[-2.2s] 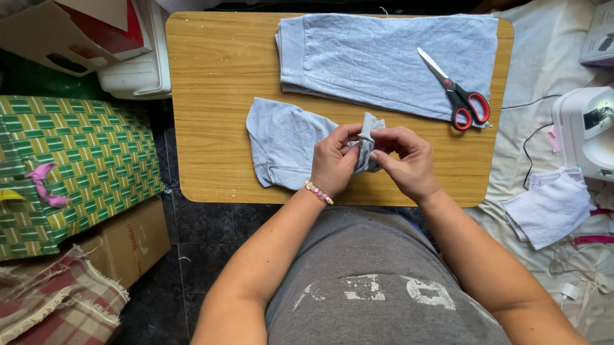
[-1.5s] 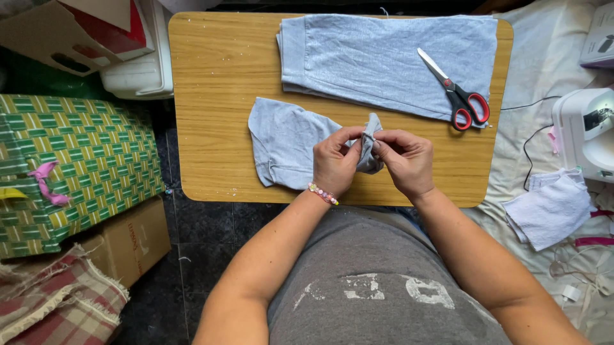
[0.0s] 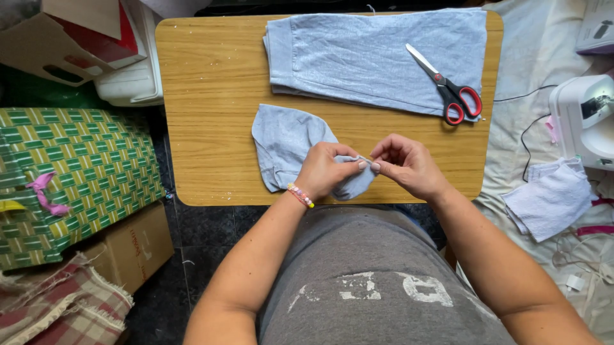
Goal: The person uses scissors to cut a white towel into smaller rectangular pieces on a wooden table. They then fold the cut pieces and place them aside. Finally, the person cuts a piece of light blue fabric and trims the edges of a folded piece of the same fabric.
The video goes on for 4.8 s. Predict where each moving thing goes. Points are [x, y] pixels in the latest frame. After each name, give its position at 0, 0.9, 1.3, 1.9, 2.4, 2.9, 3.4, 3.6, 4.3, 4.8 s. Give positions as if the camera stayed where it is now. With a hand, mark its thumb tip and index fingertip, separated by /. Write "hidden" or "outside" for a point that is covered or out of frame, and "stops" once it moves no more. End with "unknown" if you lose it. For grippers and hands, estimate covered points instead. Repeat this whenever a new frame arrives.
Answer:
red and black scissors: [444, 85] [445, 93] [403, 164] [394, 167] [395, 171] [393, 174] [390, 175] [392, 177] [402, 179] [407, 183]
left hand: [364, 163]/[361, 157] [357, 158]/[356, 153] [361, 162]/[360, 154] [366, 170]/[364, 161] [362, 170]/[361, 161] [366, 175]/[364, 166] [372, 179]/[369, 169] [370, 181]/[369, 171] [342, 183]/[348, 181] [343, 171]/[342, 163]
right hand: [373, 163]/[371, 154] [461, 126]/[461, 112] [410, 196]/[420, 170] [403, 199]/[416, 173] [404, 197]/[419, 177] [401, 203]/[416, 178] [395, 208]/[408, 179] [397, 204]/[411, 181] [407, 202]/[425, 181] [411, 206]/[427, 185]

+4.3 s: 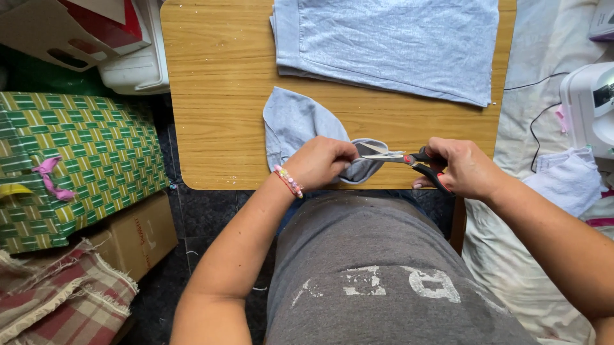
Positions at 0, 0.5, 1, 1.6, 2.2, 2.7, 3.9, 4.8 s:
left hand: [349, 166]/[356, 164] [352, 150]/[350, 142] [366, 161]/[366, 153] [366, 146]/[368, 137] [363, 143]/[368, 139] [368, 153]/[369, 147] [366, 154]/[368, 147] [339, 146]/[343, 151]

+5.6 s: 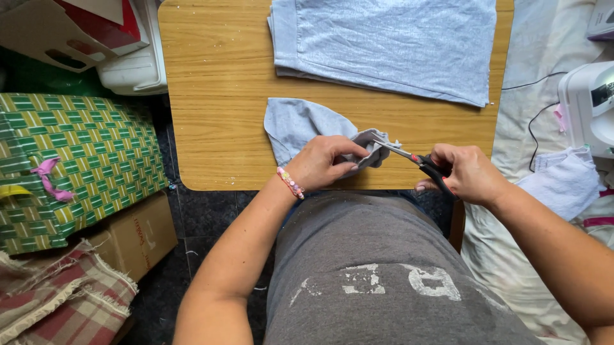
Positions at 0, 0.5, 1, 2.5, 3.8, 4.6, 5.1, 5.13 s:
red and black scissors: [420, 161] [425, 159] [421, 167] [409, 162] [404, 159] [424, 157] [442, 153] [443, 153]
left hand: [355, 163]/[368, 152] [357, 149]/[366, 144] [359, 138]/[363, 140] [367, 151]/[365, 145] [369, 154]/[369, 147] [337, 148]/[360, 150] [333, 130]/[338, 133] [333, 127]/[337, 131]
right hand: [420, 187]/[439, 173] [424, 185]/[443, 172] [421, 192]/[441, 176] [410, 189]/[431, 171] [407, 187]/[426, 167] [421, 183]/[451, 165] [435, 182]/[463, 163] [436, 182]/[465, 163]

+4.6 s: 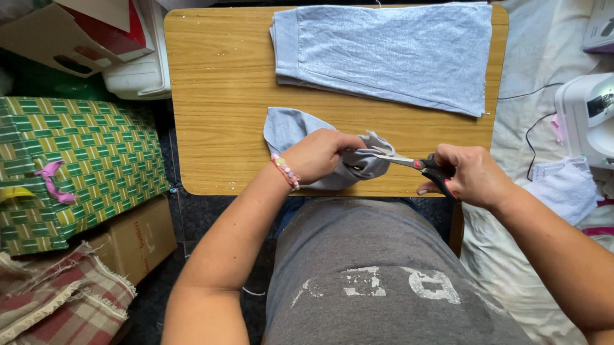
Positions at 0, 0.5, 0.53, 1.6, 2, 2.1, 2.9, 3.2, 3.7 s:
small light blue fabric piece: [319, 146] [328, 133] [328, 133] [327, 153] [322, 150] stops
red and black scissors: [422, 166] [440, 162] [441, 162] [421, 177] [415, 177] [414, 175] [407, 173] [408, 175] [401, 169]
left hand: [337, 156]/[360, 158] [333, 139]/[338, 141] [333, 136]/[337, 140] [351, 145]/[355, 145] [368, 165]/[358, 158] [369, 163]/[361, 158] [365, 160]/[366, 151] [364, 162]/[364, 152] [368, 165]/[370, 154]
right hand: [420, 191]/[449, 174] [433, 191]/[461, 172] [434, 190]/[462, 172] [420, 201]/[441, 185] [414, 203]/[433, 188] [414, 202]/[432, 187] [408, 203]/[425, 182] [409, 203]/[429, 184] [402, 200]/[421, 179]

